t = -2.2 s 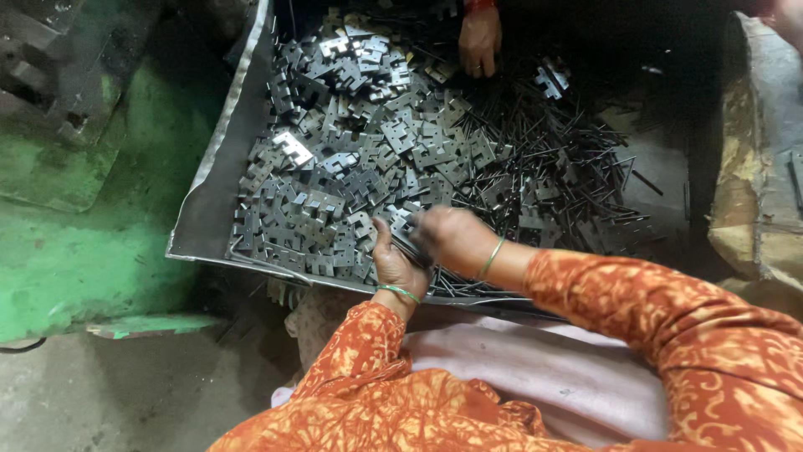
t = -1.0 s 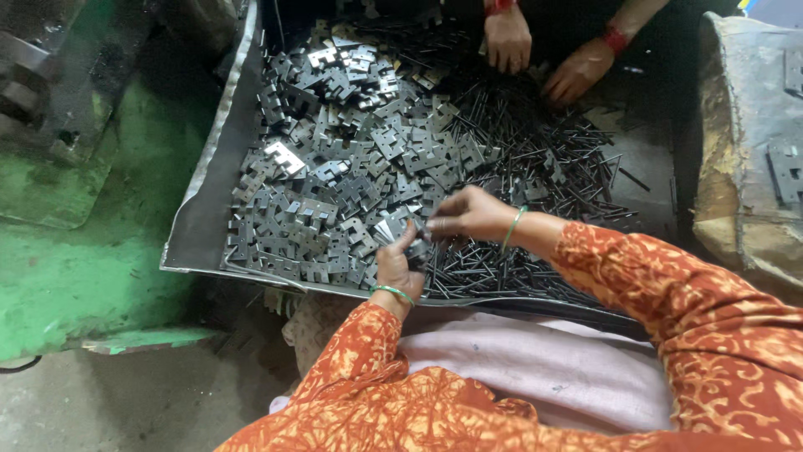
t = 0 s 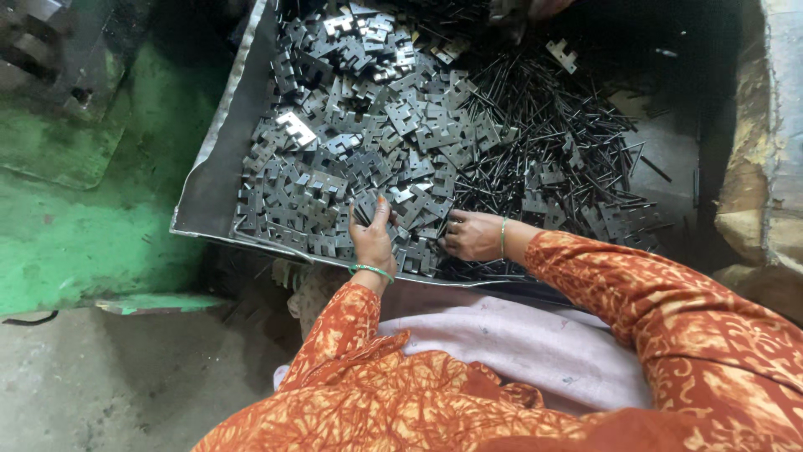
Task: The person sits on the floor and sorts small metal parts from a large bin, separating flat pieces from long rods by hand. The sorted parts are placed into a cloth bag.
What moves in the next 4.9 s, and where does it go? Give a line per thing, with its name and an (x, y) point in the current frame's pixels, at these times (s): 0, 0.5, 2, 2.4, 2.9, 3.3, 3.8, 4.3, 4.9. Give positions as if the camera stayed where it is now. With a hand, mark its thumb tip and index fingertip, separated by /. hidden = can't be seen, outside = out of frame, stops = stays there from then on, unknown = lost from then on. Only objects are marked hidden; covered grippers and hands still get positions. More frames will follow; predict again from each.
stack of flat metal hinge plates: (370, 208) (400, 229) (371, 232) (368, 231) (406, 234) (419, 241) (394, 216) (403, 217) (396, 216)
notched metal hinge plate: hidden hidden hidden hidden hidden hidden (522, 183) (547, 186) hidden
left hand: (382, 198)/(380, 199) (380, 201)/(397, 205) (367, 206)/(369, 209) (339, 203)/(358, 209) (377, 196)/(408, 204) (420, 215)/(433, 220) (412, 214)/(409, 207) (424, 219)/(414, 210) (415, 214)/(404, 204)
right hand: (458, 249)/(441, 239) (466, 213)/(470, 205) (412, 220)/(408, 205) (435, 185)/(430, 173) (447, 209)/(436, 199) (469, 173)/(469, 168) (528, 217)/(512, 207) (568, 185)/(556, 164) (478, 202)/(480, 195)

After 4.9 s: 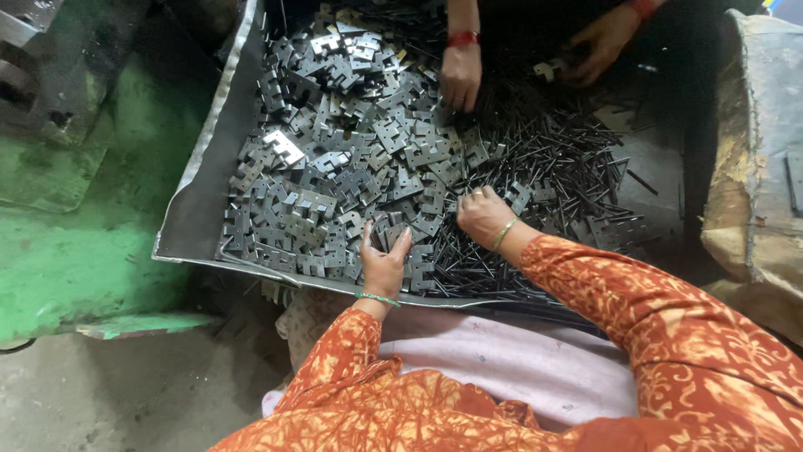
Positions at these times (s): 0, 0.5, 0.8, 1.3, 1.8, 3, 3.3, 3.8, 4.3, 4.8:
stack of flat metal hinge plates: (388, 234) (378, 231) (407, 242) (461, 235) (534, 238) (542, 249) (526, 244) (537, 238) (536, 235) (523, 240)
notched metal hinge plate: hidden hidden hidden hidden hidden (577, 244) (620, 249) outside outside hidden
left hand: (407, 231)/(396, 221) (399, 222)/(393, 223) (376, 219)/(405, 221) (436, 213)/(469, 216) (520, 214)/(534, 218) (543, 234)/(549, 233) (532, 230)/(538, 231) (525, 210)/(551, 214) (556, 250)/(556, 235) (535, 231)/(539, 223)
right hand: (472, 217)/(474, 209) (482, 211)/(481, 204) (447, 224)/(441, 206) (478, 273)/(470, 228) (554, 279)/(548, 233) (576, 269)/(577, 226) (623, 253)/(621, 225) outside (558, 260)/(568, 226) (777, 212)/outside

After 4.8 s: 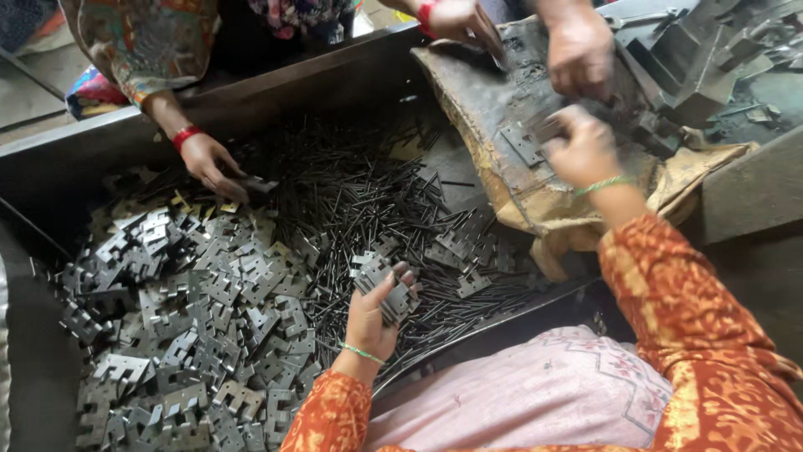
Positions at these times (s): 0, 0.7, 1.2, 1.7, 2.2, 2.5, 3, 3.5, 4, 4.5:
stack of flat metal hinge plates: (388, 288) (404, 275) (380, 293) (390, 292) (401, 290) (401, 297) (388, 303) (399, 283) (506, 177) (569, 142)
notched metal hinge plate: (547, 128) (591, 140) hidden hidden hidden hidden hidden hidden hidden hidden
notched metal hinge plate: hidden hidden (470, 207) (603, 113) (584, 138) hidden hidden hidden hidden hidden
notched metal hinge plate: hidden hidden hidden hidden hidden (441, 216) (566, 137) hidden hidden hidden
left hand: (390, 276)/(392, 263) (420, 278)/(417, 268) (382, 278)/(388, 268) (365, 273)/(388, 261) (383, 276)/(404, 258) (379, 277)/(406, 260) (359, 268)/(379, 270) (402, 300)/(399, 288) (305, 327)/(289, 301) (290, 325)/(290, 316)
right hand: (541, 145)/(545, 123) (433, 265)/(431, 245) (479, 216)/(477, 198) (585, 126)/(597, 105) (414, 307)/(409, 277) (451, 222)/(441, 221) (554, 136)/(559, 130) (428, 284)/(421, 275) (494, 176)/(498, 171) (489, 190)/(490, 190)

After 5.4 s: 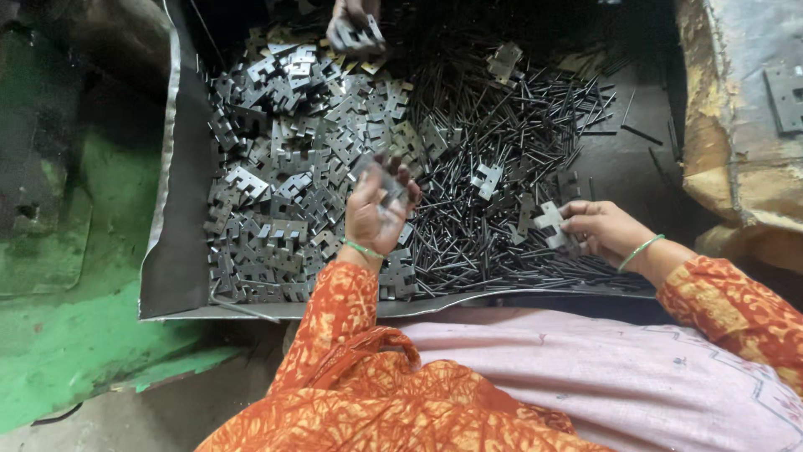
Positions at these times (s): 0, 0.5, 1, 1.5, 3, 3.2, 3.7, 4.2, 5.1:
notched metal hinge plate: (552, 225) (533, 238) (537, 240) (548, 218) outside outside outside hidden hidden
notched metal hinge plate: (380, 180) (413, 228) (360, 195) (411, 222) hidden hidden hidden hidden hidden
notched metal hinge plate: hidden hidden hidden hidden hidden hidden (432, 225) (386, 200) (456, 224)
notched metal hinge plate: hidden hidden hidden hidden hidden hidden (531, 216) (534, 230) (501, 203)
left hand: (370, 168)/(387, 163) (422, 232)/(423, 220) (374, 210)/(363, 175) (411, 232)/(408, 220) (408, 270)/(396, 232) (402, 282)/(401, 248) (439, 231)/(434, 230) (399, 219)/(396, 197) (456, 202)/(468, 196)
right hand: (564, 226)/(553, 223) (541, 242)/(528, 230) (543, 243)/(537, 236) (564, 215)/(559, 209) (784, 79)/outside outside (511, 227)/(528, 186) (544, 233)/(538, 221) (513, 219)/(500, 188)

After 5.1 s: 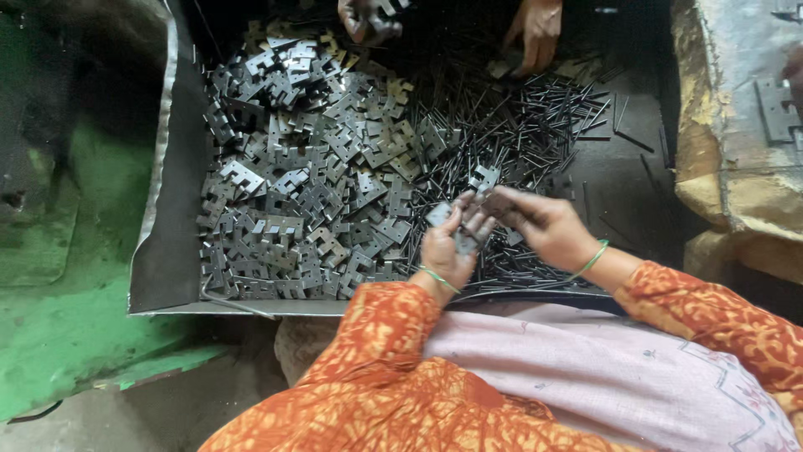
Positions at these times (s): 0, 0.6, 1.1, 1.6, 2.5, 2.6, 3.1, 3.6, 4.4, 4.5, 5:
notched metal hinge plate: (498, 206) outside outside hidden hidden hidden hidden hidden hidden hidden hidden
notched metal hinge plate: hidden hidden (400, 177) (377, 160) (437, 196) (422, 194) (469, 224) hidden hidden hidden hidden
notched metal hinge plate: hidden hidden hidden (490, 187) (578, 192) (560, 191) (508, 183) outside outside outside hidden
notched metal hinge plate: hidden hidden hidden hidden hidden hidden hidden hidden (313, 181) (326, 183) (360, 182)
left hand: (452, 204)/(465, 198) (404, 199)/(397, 170) (406, 196)/(405, 185) (386, 169)/(397, 156) (443, 202)/(442, 195) (437, 187)/(439, 191) (485, 235)/(480, 205) (348, 211)/(337, 186) (343, 192)/(323, 174) (354, 196)/(333, 182) (327, 179)/(338, 177)
right hand: (508, 223)/(496, 192) outside (582, 164)/(562, 146) (484, 186)/(471, 168) (576, 166)/(570, 164) (560, 188)/(555, 169) (528, 197)/(511, 162) outside (494, 212)/(484, 198) (496, 218)/(487, 203) (521, 206)/(506, 192)

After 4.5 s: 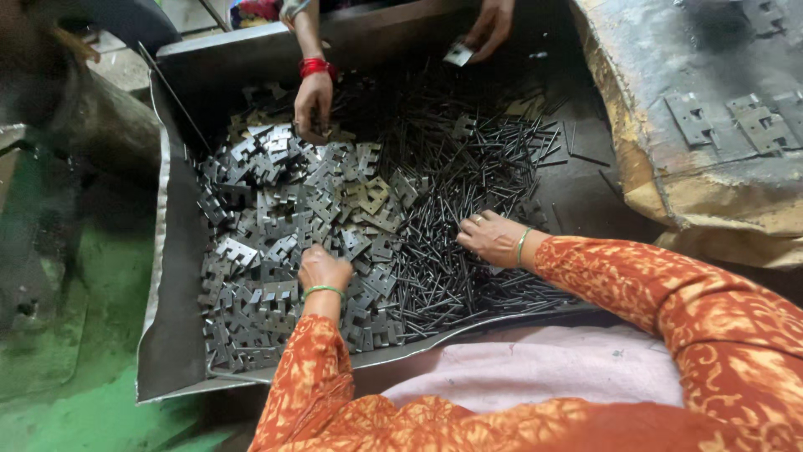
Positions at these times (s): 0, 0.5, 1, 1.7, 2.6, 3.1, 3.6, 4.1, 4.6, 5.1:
notched metal hinge plate: (314, 246) (338, 243) (407, 257) (440, 270) hidden hidden hidden hidden hidden hidden
notched metal hinge plate: hidden (491, 237) (536, 227) (471, 227) (796, 121) outside stops
left hand: (341, 253)/(321, 244) (307, 245)/(317, 242) (417, 278)/(418, 272) (416, 242)/(430, 236) (337, 310)/(314, 291) (220, 322)/(200, 314) (218, 307)/(215, 300) (234, 316)/(220, 308) (236, 319)/(220, 307) (236, 325)/(227, 309)
right hand: (477, 252)/(466, 239) (495, 238)/(478, 227) (534, 226)/(514, 216) (476, 240)/(460, 214) (796, 115)/outside (535, 385)/(507, 385) outside/(423, 436) outside/(415, 426) outside/(416, 425) outside/(422, 419)

